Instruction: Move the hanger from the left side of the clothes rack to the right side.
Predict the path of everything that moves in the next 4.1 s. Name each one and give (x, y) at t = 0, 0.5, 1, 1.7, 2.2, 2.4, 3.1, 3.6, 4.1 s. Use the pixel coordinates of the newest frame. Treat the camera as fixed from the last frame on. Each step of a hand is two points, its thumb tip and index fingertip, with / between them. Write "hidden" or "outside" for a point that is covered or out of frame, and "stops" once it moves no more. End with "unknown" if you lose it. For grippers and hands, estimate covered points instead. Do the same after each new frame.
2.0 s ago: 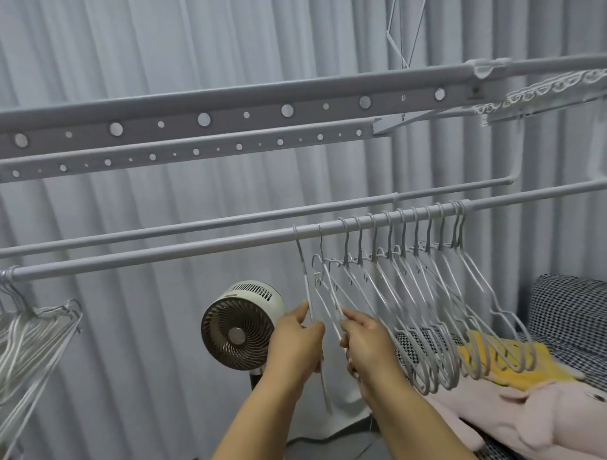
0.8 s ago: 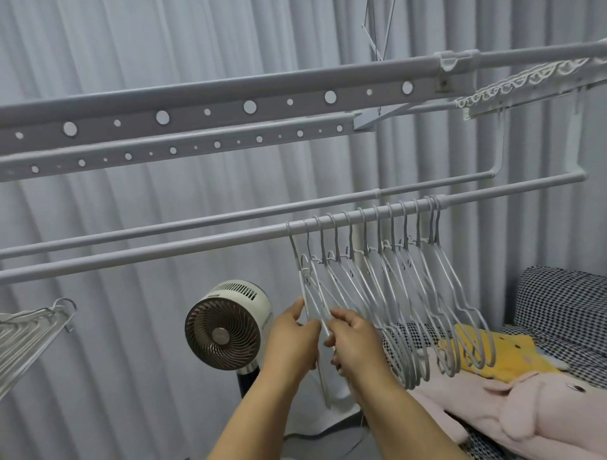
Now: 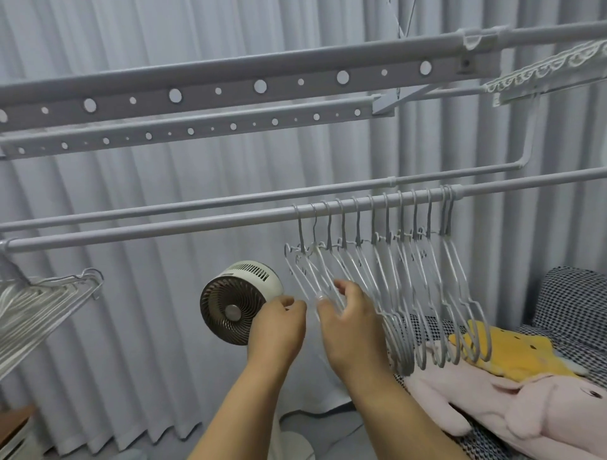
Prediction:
gray metal hanger: hidden (31, 330) (31, 330) (31, 330) (38, 329) (45, 330) (64, 323) (99, 328) (156, 319)
white wire hanger: hidden hidden hidden outside outside outside outside (37, 330) (90, 324)
left hand: (301, 302)/(305, 317) (238, 311)/(212, 296) (78, 335)/(39, 325) outside outside outside outside/(1, 319) (23, 334)/(40, 308) (89, 326)/(110, 308)
right hand: (322, 291)/(334, 270) (256, 312)/(264, 299) (96, 343)/(108, 334) outside outside outside (21, 346)/(28, 335) (62, 342)/(64, 320) (127, 336)/(115, 308)

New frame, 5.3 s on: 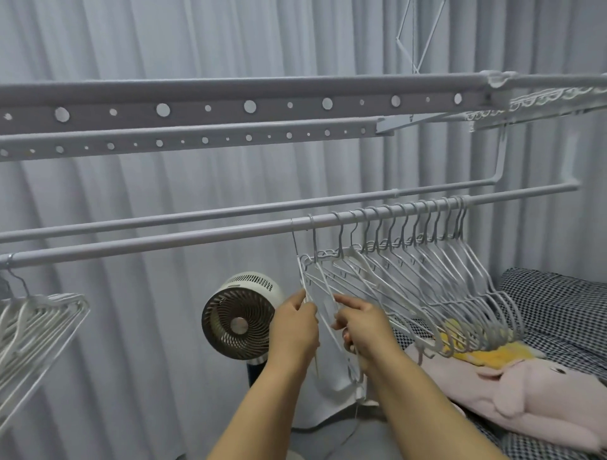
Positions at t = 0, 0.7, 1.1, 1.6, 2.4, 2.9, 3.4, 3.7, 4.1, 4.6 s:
gray metal hanger: (334, 308) (346, 306) (345, 307) (327, 302) stops
white wire hanger: (307, 302) (321, 301) (320, 302) (311, 298) stops
white wire hanger: hidden hidden hidden hidden (26, 354) (26, 354) (26, 354) (8, 358) (25, 359) (94, 345)
white wire hanger: hidden hidden hidden hidden hidden outside outside outside outside (52, 353)
left hand: (309, 307)/(326, 292) (322, 303)/(320, 294) (322, 306)/(320, 295) (316, 307)/(321, 327) (140, 335)/(150, 355) outside outside outside outside (38, 365)/(63, 340)
right hand: (340, 317)/(332, 292) (354, 315)/(346, 290) (350, 307)/(345, 299) (340, 293)/(345, 284) (165, 331)/(170, 327) (1, 400)/(3, 402) outside outside outside/(13, 361) (86, 355)/(92, 340)

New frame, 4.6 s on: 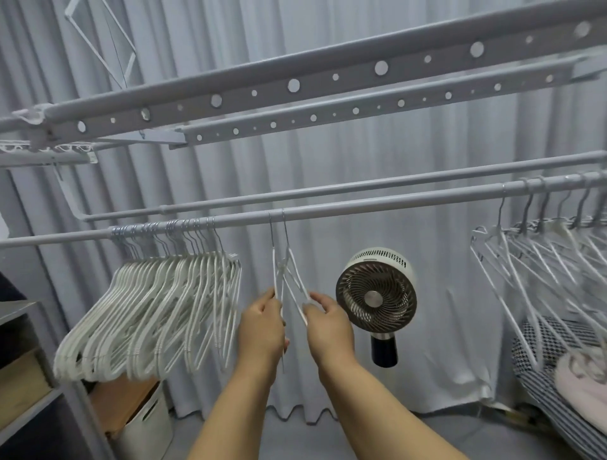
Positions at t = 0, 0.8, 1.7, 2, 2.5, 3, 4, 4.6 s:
white wire hanger: (301, 294) (458, 280) (495, 276) (492, 275) (499, 279) stops
white wire hanger: (278, 296) (434, 282) (474, 278) stops
left hand: (273, 303)/(280, 286) (436, 295)/(469, 289) (485, 286)/(494, 271) (483, 288)/(481, 281) (480, 289)/(493, 317) (426, 272)/(445, 304) (199, 319)/(191, 307) (209, 310)/(220, 305)
right hand: (306, 301)/(303, 289) (478, 292)/(465, 277) (524, 287)/(514, 267) (524, 290)/(516, 271) (531, 285)/(517, 290) (477, 255)/(467, 259) (239, 318)/(237, 334) (222, 308)/(223, 319)

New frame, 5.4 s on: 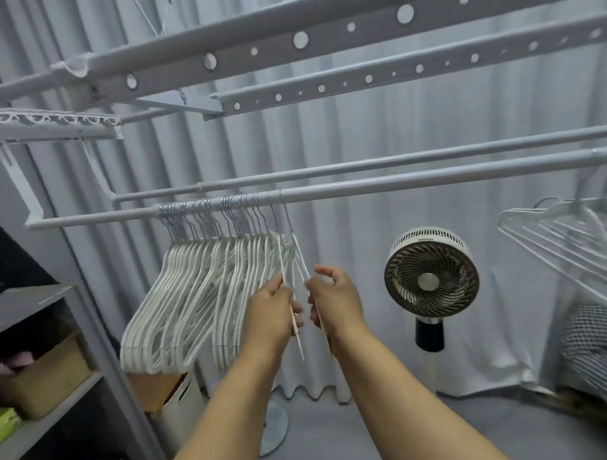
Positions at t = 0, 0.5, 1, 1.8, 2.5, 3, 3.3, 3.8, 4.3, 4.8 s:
white wire hanger: (308, 283) (365, 277) (479, 271) (574, 267) (588, 268) (584, 267) (577, 260) stops
white wire hanger: (288, 286) (338, 281) (444, 275) (535, 270) (555, 271) (557, 272) (549, 262) stops
left hand: (284, 289)/(278, 270) (333, 281)/(353, 287) (446, 274)/(472, 286) (553, 266)/(574, 280) (583, 266)/outside (590, 268)/outside (576, 271)/(589, 294) (437, 262)/(459, 277) (265, 286)/(252, 271) (233, 297)/(230, 284)
right hand: (309, 284)/(310, 269) (362, 288)/(360, 260) (482, 282)/(467, 257) (587, 273)/(575, 243) outside/(595, 243) outside/(597, 249) outside/(606, 249) (476, 248)/(476, 246) (292, 299)/(294, 312) (239, 309)/(235, 317)

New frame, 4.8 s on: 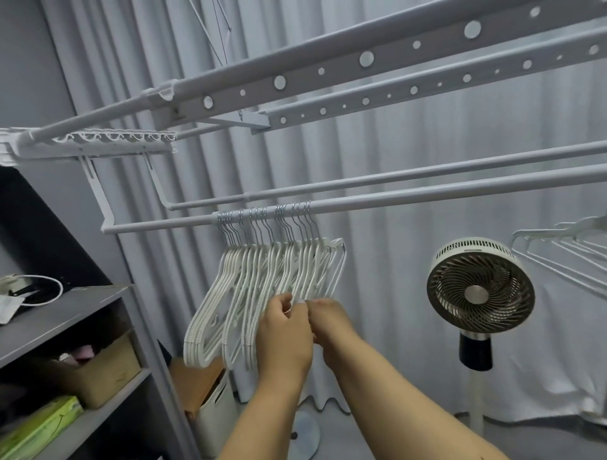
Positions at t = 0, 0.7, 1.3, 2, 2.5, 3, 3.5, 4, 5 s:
white wire hanger: (321, 280) (338, 291) (413, 287) (478, 284) (523, 284) (569, 286) (605, 286) outside (606, 278)
white wire hanger: (305, 282) (323, 291) (386, 287) (447, 285) (490, 287) (521, 286) (555, 285) (564, 284) (574, 281)
left hand: (297, 299)/(291, 288) (329, 304)/(322, 290) (389, 298)/(412, 289) (467, 292)/(493, 279) (520, 290)/(565, 283) (576, 290)/(594, 276) outside outside (422, 266)/(365, 249)
right hand: (297, 312)/(293, 319) (335, 305)/(330, 311) (415, 298)/(414, 280) (492, 299)/(482, 277) (546, 299)/(532, 277) (606, 300)/(588, 274) outside outside (427, 257)/(451, 230)

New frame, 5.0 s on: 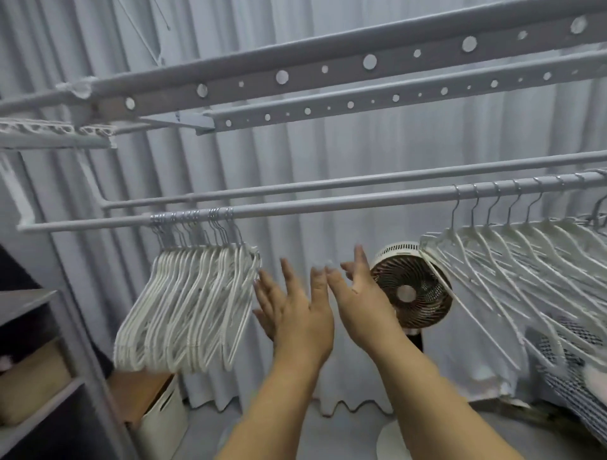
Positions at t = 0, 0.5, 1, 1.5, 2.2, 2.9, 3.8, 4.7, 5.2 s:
white wire hanger: (242, 294) (230, 290) (241, 293) (298, 285) (400, 280) (460, 279) (464, 281) (440, 280) (440, 280)
white wire hanger: (231, 296) (231, 296) (236, 292) (272, 288) (375, 284) (431, 281) (436, 284) (425, 283) (425, 283)
left hand: (317, 269)/(280, 252) (216, 270)/(224, 281) (221, 273)/(239, 279) (271, 294)/(267, 274) (372, 291)/(398, 285) (443, 294)/(473, 276) (448, 288)/(450, 270) (315, 272)/(277, 267) (231, 277)/(210, 280)
right hand: (326, 260)/(355, 237) (227, 306)/(225, 323) (248, 307)/(243, 316) (309, 296)/(306, 284) (409, 294)/(401, 279) (475, 292)/(465, 274) (477, 292)/(470, 286) (347, 271)/(351, 268) (249, 303)/(252, 320)

